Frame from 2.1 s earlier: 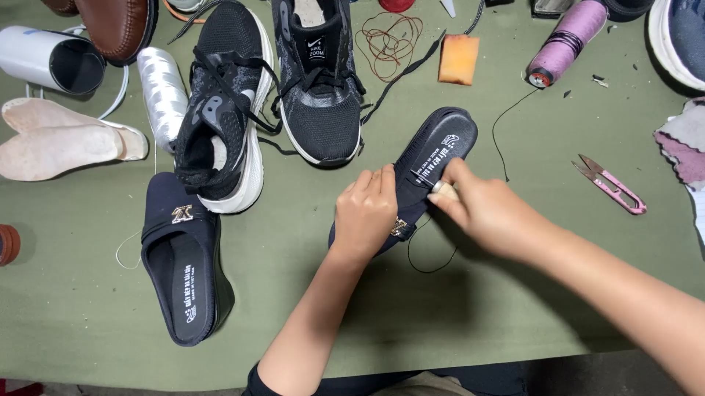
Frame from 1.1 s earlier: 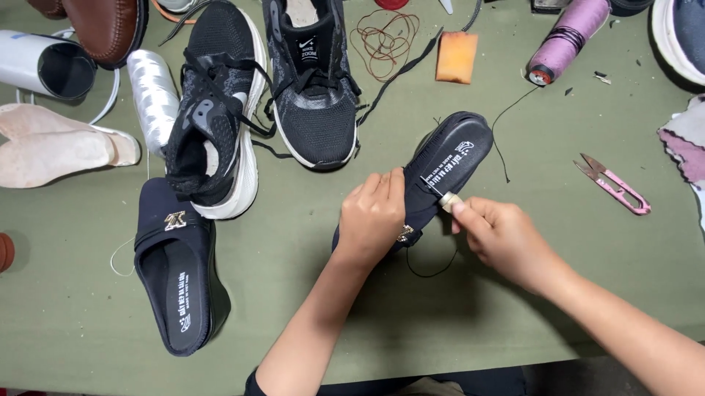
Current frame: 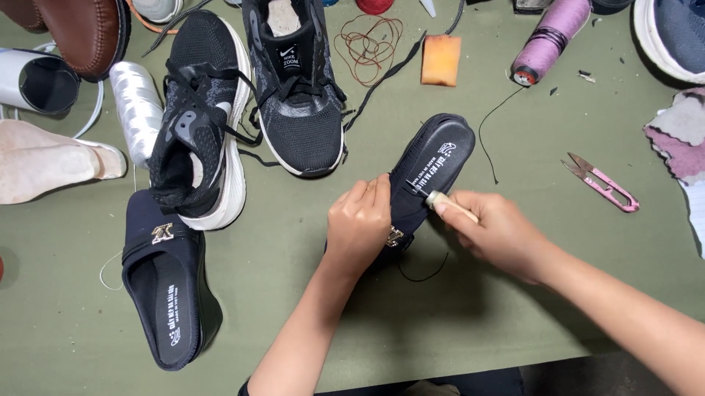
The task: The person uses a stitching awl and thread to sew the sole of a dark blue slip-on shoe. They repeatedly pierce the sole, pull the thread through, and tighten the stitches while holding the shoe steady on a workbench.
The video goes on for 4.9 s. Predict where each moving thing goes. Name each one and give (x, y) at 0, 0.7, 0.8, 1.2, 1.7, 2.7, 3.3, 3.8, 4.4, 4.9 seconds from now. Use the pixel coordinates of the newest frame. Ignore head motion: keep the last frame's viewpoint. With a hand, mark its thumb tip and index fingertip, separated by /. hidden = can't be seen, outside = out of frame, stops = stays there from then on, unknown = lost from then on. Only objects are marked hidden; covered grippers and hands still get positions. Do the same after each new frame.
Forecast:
dark blue slip-on shoe: (410, 192) (415, 194) (419, 199) (420, 246) (421, 263) (428, 267) (422, 257) (418, 259) (424, 265) (419, 246)
wooden-handled stitching awl: (445, 204) (443, 208) (448, 211) (450, 265) (454, 271) (470, 288) (456, 280) (452, 283) (451, 272) (438, 276)
black stitching thread: (421, 279) (421, 279) (421, 279) (421, 279) (401, 220) (394, 246) (369, 182) (378, 180) (394, 170) (384, 164)
left hand: (379, 185)/(383, 180) (384, 187)/(388, 181) (390, 190)/(394, 183) (434, 270)/(404, 228) (394, 256)/(395, 249) (370, 252)/(360, 249) (409, 248)/(401, 232) (412, 238)/(393, 235) (428, 230)/(417, 235) (425, 264)/(402, 241)
right hand: (441, 211)/(450, 232) (444, 219)/(465, 225) (454, 218)/(451, 237) (450, 277)/(457, 279) (461, 284)/(452, 279) (480, 306)/(470, 271) (461, 296)/(454, 264) (458, 297)/(450, 269) (456, 288)/(454, 262) (440, 289)/(437, 266)

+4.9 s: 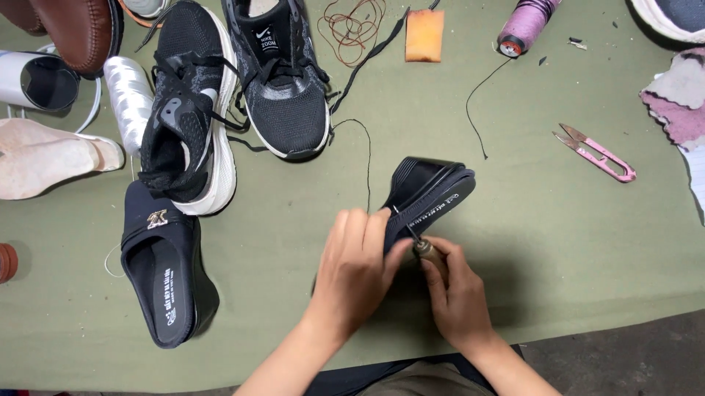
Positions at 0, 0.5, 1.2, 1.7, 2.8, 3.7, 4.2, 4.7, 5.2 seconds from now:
dark blue slip-on shoe: (401, 218) (392, 169) (391, 164) (400, 167) (404, 173) (408, 180) (390, 174) (391, 199) (385, 211)
wooden-handled stitching awl: (426, 251) (417, 203) (421, 205) (426, 226) (419, 210) (427, 208) (436, 201) (432, 194) (494, 186)
black stitching thread: (368, 165) (368, 165) (368, 165) (368, 165) (368, 165) (368, 165) (408, 228) (413, 219) (407, 239)
left hand: (407, 235)/(385, 213) (379, 171)/(381, 162) (377, 167)/(380, 170) (374, 179)/(387, 176) (383, 168)/(385, 173) (389, 163)/(388, 170) (380, 157)/(369, 157) (375, 177)/(369, 184) (368, 193)/(365, 202)
right hand: (428, 263)/(426, 242) (417, 203)/(416, 190) (419, 215)/(420, 205) (422, 236)/(429, 222) (423, 206)/(405, 211) (419, 218)/(435, 211) (431, 211)/(435, 194) (438, 208)/(433, 190) (497, 203)/(493, 181)

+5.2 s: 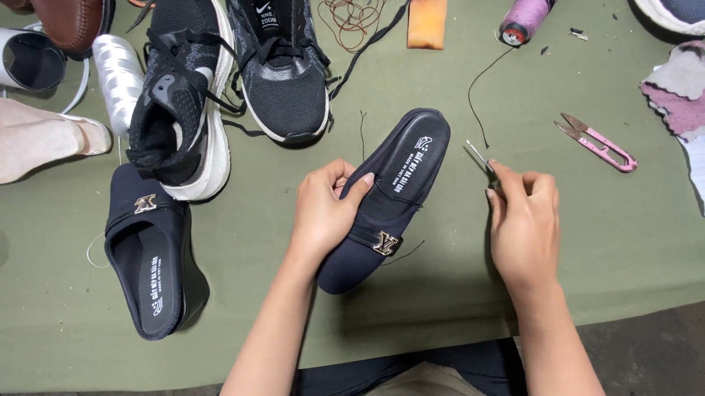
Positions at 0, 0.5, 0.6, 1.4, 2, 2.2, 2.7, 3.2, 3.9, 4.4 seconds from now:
dark blue slip-on shoe: (383, 200) (389, 207) (387, 208) (393, 212) (386, 215) (383, 215) stops
wooden-handled stitching awl: (493, 176) (459, 161) (462, 173) (468, 203) (443, 183) (434, 186) (428, 186) (421, 181) (418, 184) (427, 180)
left hand: (366, 181)/(363, 190) (379, 192)/(370, 193) (379, 193)/(366, 187) (382, 194)/(371, 189) (371, 184)/(379, 185) (372, 183)/(380, 184) (375, 182)/(383, 183) (383, 191)/(386, 191) (373, 189)/(377, 191) (371, 189)/(376, 189)
right hand: (496, 193)/(493, 171) (411, 164)/(425, 140) (427, 168)/(438, 169) (438, 199)/(448, 213) (451, 193)/(453, 178) (445, 193)/(451, 186) (437, 194)/(434, 181) (432, 176)/(445, 188) (424, 185)/(435, 188) (430, 184)/(444, 182)

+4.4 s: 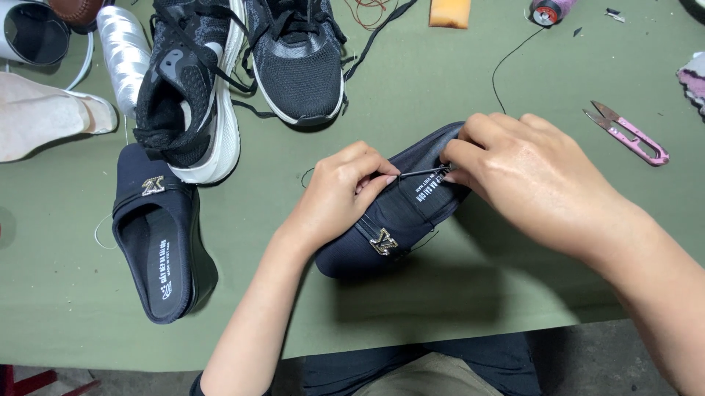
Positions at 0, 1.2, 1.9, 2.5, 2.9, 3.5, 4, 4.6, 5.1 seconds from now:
dark blue slip-on shoe: (397, 202) (404, 206) (407, 180) (388, 200) (392, 205) (409, 205) (396, 209) (355, 211) (363, 211)
wooden-handled stitching awl: (449, 168) hidden (592, 194) stops
black stitching thread: (421, 216) (421, 216) (421, 216) (488, 193) (493, 199) (392, 148) (479, 187) (411, 192) (376, 198)
left hand: (389, 176)/(394, 176) (373, 177)/(377, 170) (405, 202)/(391, 197) (379, 174)/(375, 171) (395, 160)/(399, 171) (347, 123)/(366, 142) (370, 166)/(368, 182) (329, 186)/(345, 191) (325, 184)/(340, 204)

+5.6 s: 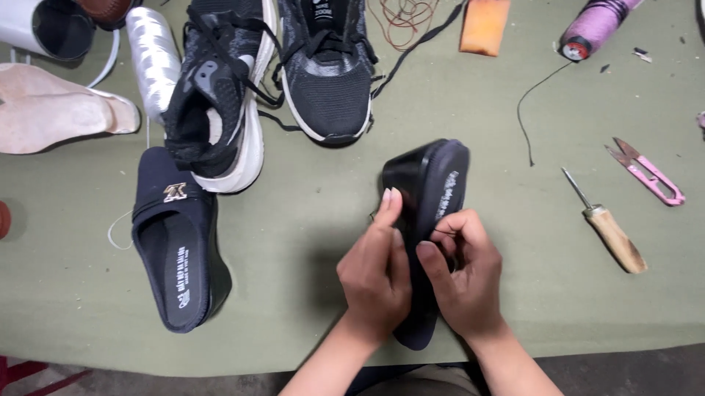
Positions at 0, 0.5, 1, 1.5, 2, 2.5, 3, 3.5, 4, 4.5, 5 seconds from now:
dark blue slip-on shoe: (419, 231) (455, 231) (437, 233) (441, 230) (435, 230) (433, 232) (436, 231) (448, 233) (453, 236) stops
black stitching thread: (441, 231) (488, 235) (410, 203) (459, 205) (457, 209) (468, 208) (464, 180) (477, 170) (479, 170) (499, 175) (496, 170)
left hand: (390, 234)/(396, 214) (428, 223)/(440, 198) (397, 194)/(410, 215) (430, 215)/(414, 216) (405, 210)/(408, 223) (405, 211)/(407, 219) (421, 215)/(417, 222) (432, 216)/(433, 221) (432, 214)/(430, 217) (437, 235)/(423, 251) (437, 172)/(449, 204)
right hand: (430, 237)/(437, 248) (473, 226)/(475, 247) (469, 206)/(459, 222) (434, 214)/(451, 209) (433, 217)/(451, 215) (448, 209)/(456, 210) (437, 216)/(456, 183) (447, 219)/(467, 178) (451, 216)/(467, 175) (453, 192)/(487, 161) (466, 207)/(485, 167)

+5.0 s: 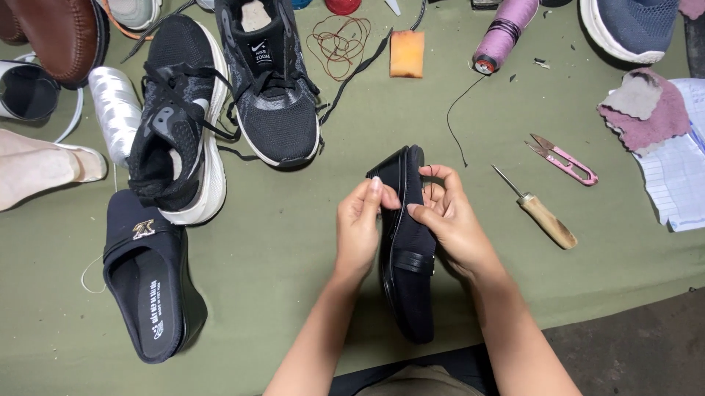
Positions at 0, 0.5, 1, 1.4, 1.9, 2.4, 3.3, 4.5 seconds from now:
black stitching thread: (430, 174) (427, 176) (427, 179) (352, 151) (446, 193) (388, 212) (445, 173) (439, 210)
left hand: (378, 181)/(393, 208) (368, 179)/(372, 209) (369, 175)/(371, 205) (314, 72)/(322, 81) (394, 206)/(380, 201) (376, 223)/(377, 237) (404, 175)/(405, 199) (353, 199)/(320, 156)
right hand: (413, 209)/(425, 173) (412, 212)/(425, 177) (411, 211)/(423, 175) (423, 194)/(424, 175) (471, 156)/(467, 144) (458, 179)/(463, 155) (391, 231)/(418, 216) (455, 213)/(470, 229)

